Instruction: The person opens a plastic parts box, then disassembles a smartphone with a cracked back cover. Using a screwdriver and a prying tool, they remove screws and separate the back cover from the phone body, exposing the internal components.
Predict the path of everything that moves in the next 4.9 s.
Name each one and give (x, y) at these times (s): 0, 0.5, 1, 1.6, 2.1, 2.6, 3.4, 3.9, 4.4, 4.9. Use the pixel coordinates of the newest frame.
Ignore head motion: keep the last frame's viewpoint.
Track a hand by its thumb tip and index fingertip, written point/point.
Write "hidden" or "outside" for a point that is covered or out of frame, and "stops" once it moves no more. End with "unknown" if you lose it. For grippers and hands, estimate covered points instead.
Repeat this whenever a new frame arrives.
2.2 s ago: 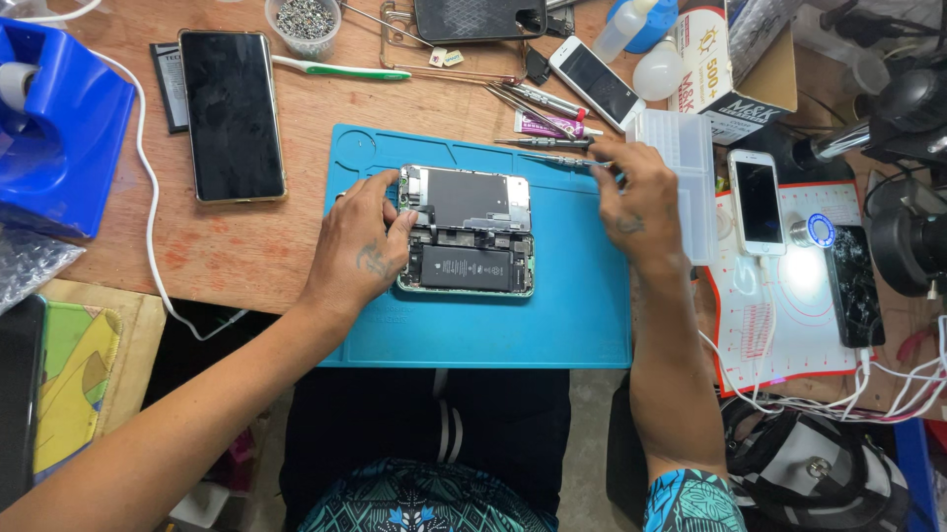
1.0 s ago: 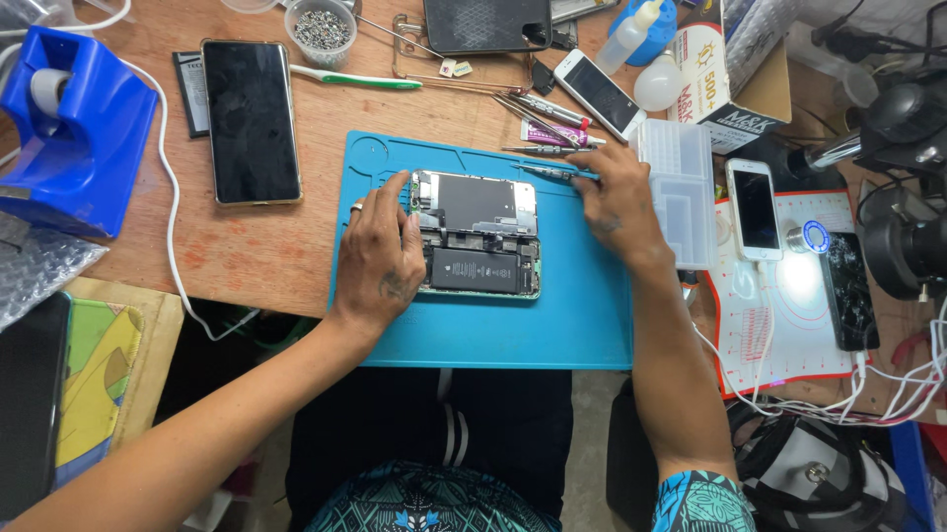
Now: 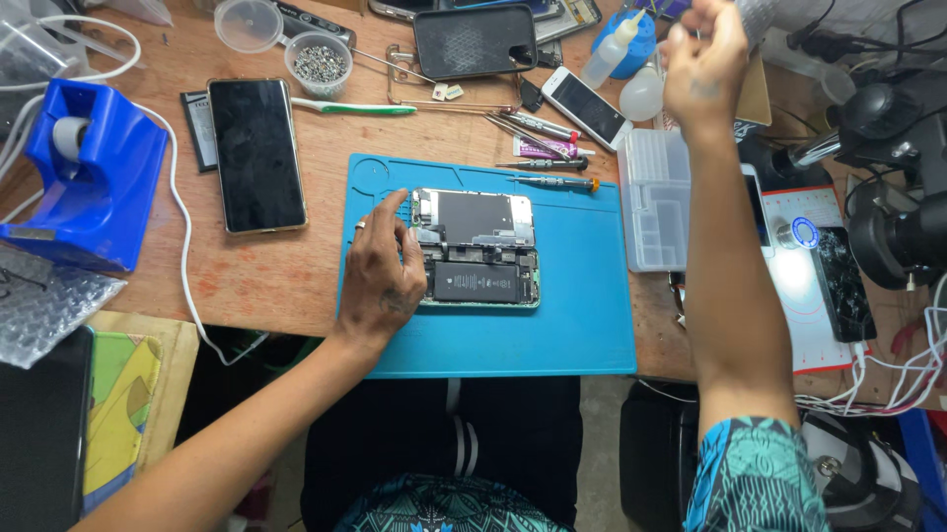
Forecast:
blue-capped screwdriver: hidden hidden hidden (521, 199) (487, 230) (480, 230) (472, 232) (469, 229) (479, 223) (491, 215)
left hand: (410, 236)/(401, 194) (405, 231)/(398, 189) (406, 235)/(401, 195) (407, 230)/(403, 192) (409, 234)/(404, 191) (404, 230)/(404, 190) (391, 233)/(396, 190) (390, 231)/(395, 189) (393, 234)/(395, 194) (414, 242)/(422, 220)

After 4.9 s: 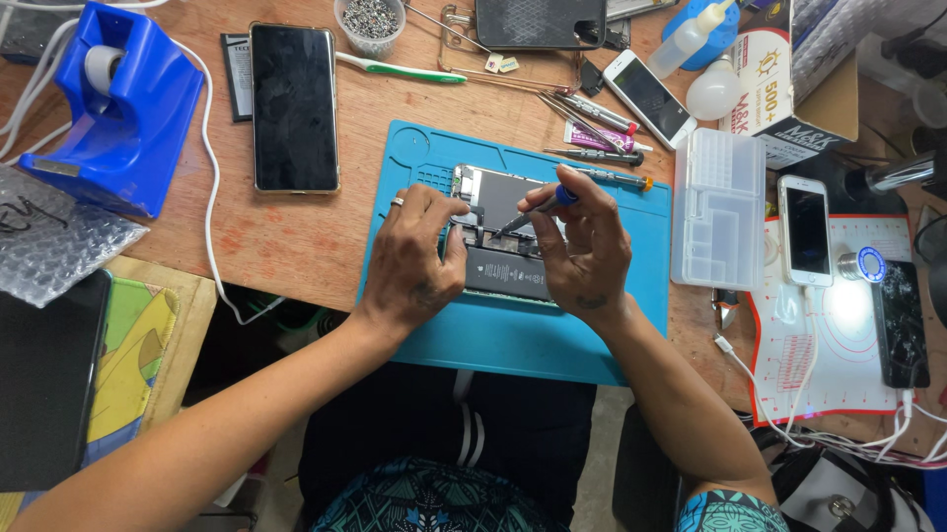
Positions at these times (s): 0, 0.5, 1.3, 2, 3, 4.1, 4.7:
blue-capped screwdriver: (536, 211) (529, 215) (546, 209) (582, 199) (542, 224) (537, 235) (538, 227)
left hand: (448, 229)/(459, 207) (437, 228)/(457, 211) (477, 236)/(472, 229) (438, 142)/(445, 143) (454, 224)/(469, 215) (455, 230)/(471, 219) (454, 233)/(475, 222)
right hand: (529, 222)/(555, 172) (525, 224)/(548, 176) (547, 217)/(586, 170) (579, 203)/(626, 159) (534, 227)/(555, 182) (524, 248)/(534, 204) (528, 240)/(541, 193)

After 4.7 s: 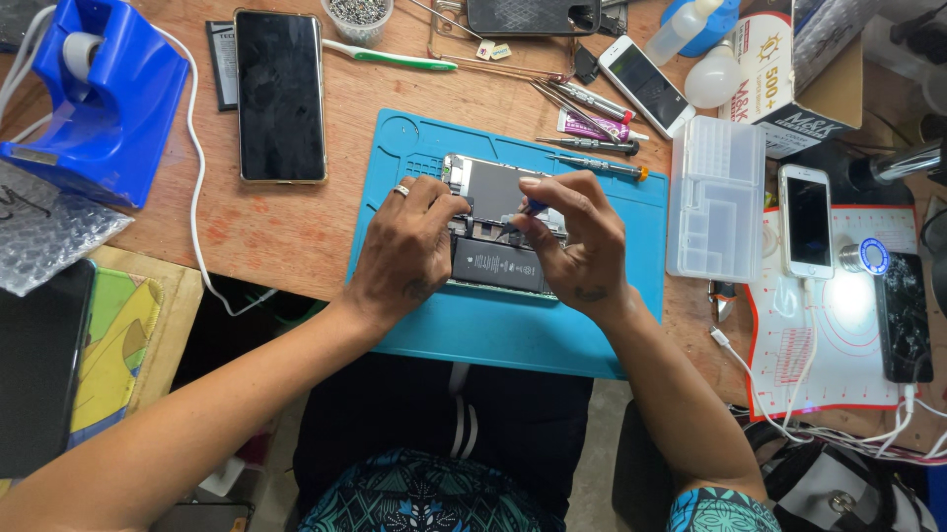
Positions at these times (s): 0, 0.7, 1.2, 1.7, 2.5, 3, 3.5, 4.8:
blue-capped screwdriver: (522, 214) (534, 207) (556, 193) (575, 185) (540, 211) (534, 212) (527, 222) (533, 214)
left hand: (440, 221)/(460, 209) (481, 247)/(475, 223) (466, 211)/(463, 208) (430, 125)/(435, 132) (472, 200)/(485, 195) (466, 233)/(480, 218) (461, 234)/(477, 219) (466, 241)/(479, 224)
right hand: (514, 227)/(525, 179) (529, 216)/(560, 161) (547, 204)/(590, 151) (568, 196)/(616, 143) (531, 218)/(548, 170) (523, 221)/(540, 173) (518, 244)/(517, 200) (528, 223)/(536, 175)

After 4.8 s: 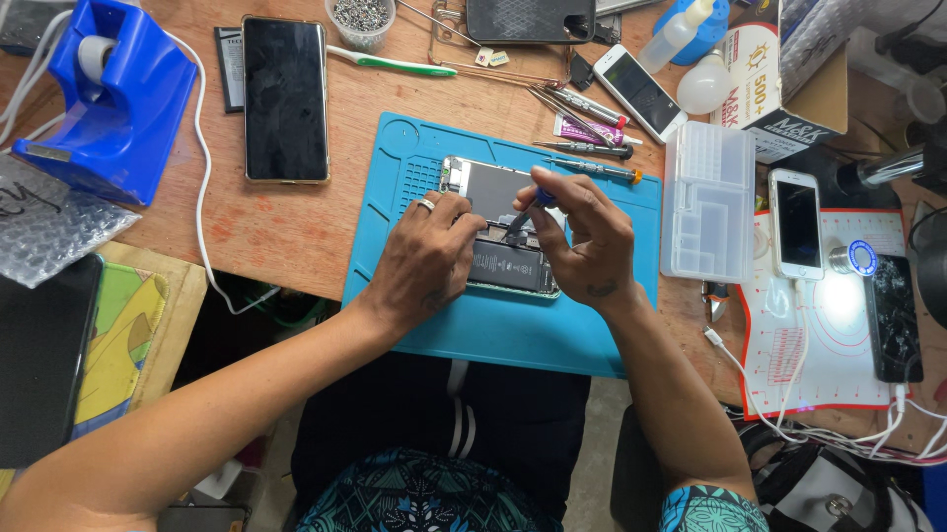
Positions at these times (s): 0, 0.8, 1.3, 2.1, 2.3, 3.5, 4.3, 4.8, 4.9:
blue-capped screwdriver: (528, 211) (534, 210) (581, 183) (568, 195) (572, 191) (570, 195) (582, 188) stops
left hand: (464, 238)/(476, 223) (485, 244)/(480, 236) (425, 125)/(432, 131) (482, 244)/(477, 246) (475, 242)/(477, 243) (466, 242)/(478, 237) (454, 136)/(463, 133) (444, 144)/(458, 143) (442, 133)/(461, 131)
right hand: (524, 221)/(531, 174) (535, 216)/(566, 164) (576, 189)/(616, 145) (554, 197)/(562, 145) (554, 195)/(561, 144) (550, 199)/(559, 147) (560, 192)/(573, 140) stops

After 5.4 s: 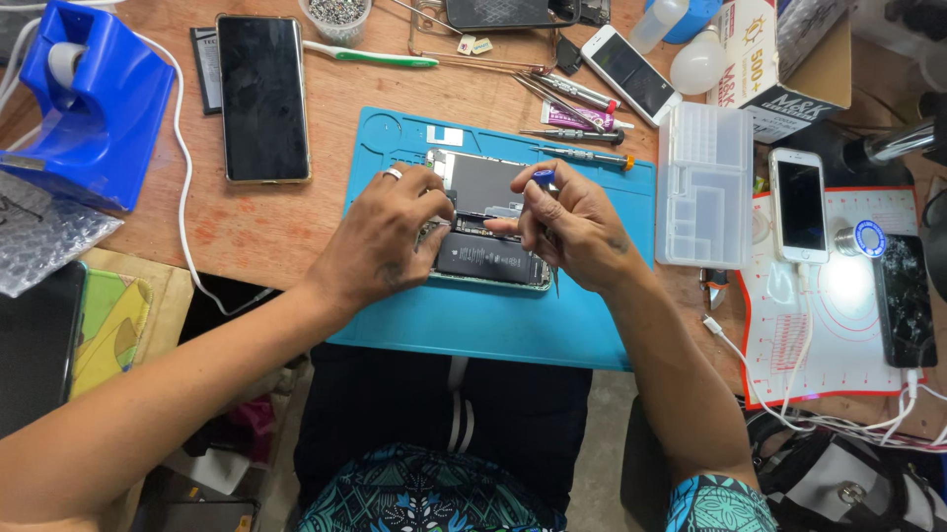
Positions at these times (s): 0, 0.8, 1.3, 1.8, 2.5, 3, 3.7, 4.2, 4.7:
blue-capped screwdriver: (547, 199) (517, 210) (521, 205) (507, 216) (521, 190) (532, 197) (518, 223) (509, 232) (535, 223)
right hand: (533, 185)/(516, 187) (498, 211)/(490, 209) (503, 203)/(493, 201) (486, 225)/(482, 210) (499, 183)/(489, 187) (510, 176)/(496, 176) (494, 234)/(505, 221) (491, 237)/(506, 229) (504, 221)/(505, 210)

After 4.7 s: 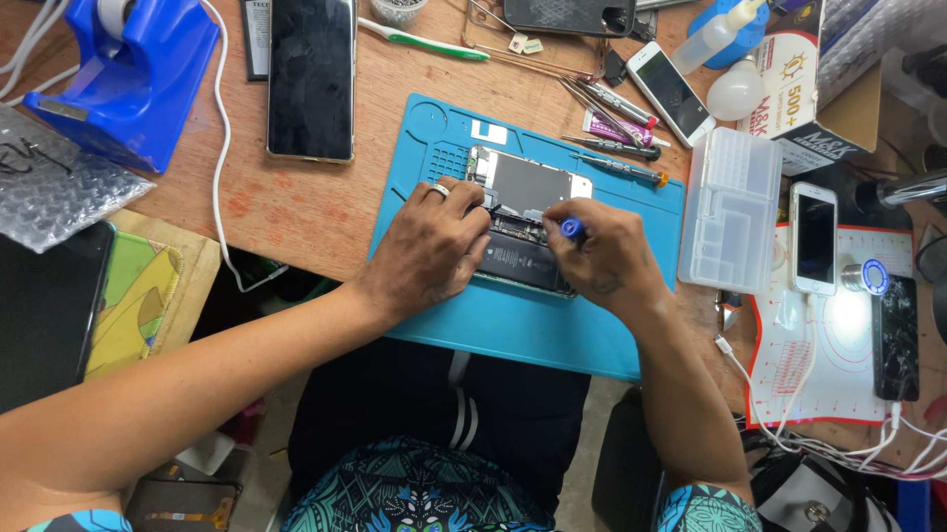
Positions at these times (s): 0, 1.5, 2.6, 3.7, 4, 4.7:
blue-capped screwdriver: (573, 232) (531, 247) (583, 189) (647, 138) (629, 18) (527, 30)
phone screen assembly with metal backing: (530, 183) (530, 183) (528, 186) (564, 148) (545, 39) (473, 60)
right hand: (542, 228)/(543, 216) (529, 249)/(527, 231) (535, 233)/(564, 155) (608, 138)/(610, 137) (585, 8)/(592, 5) (475, 23)/outside

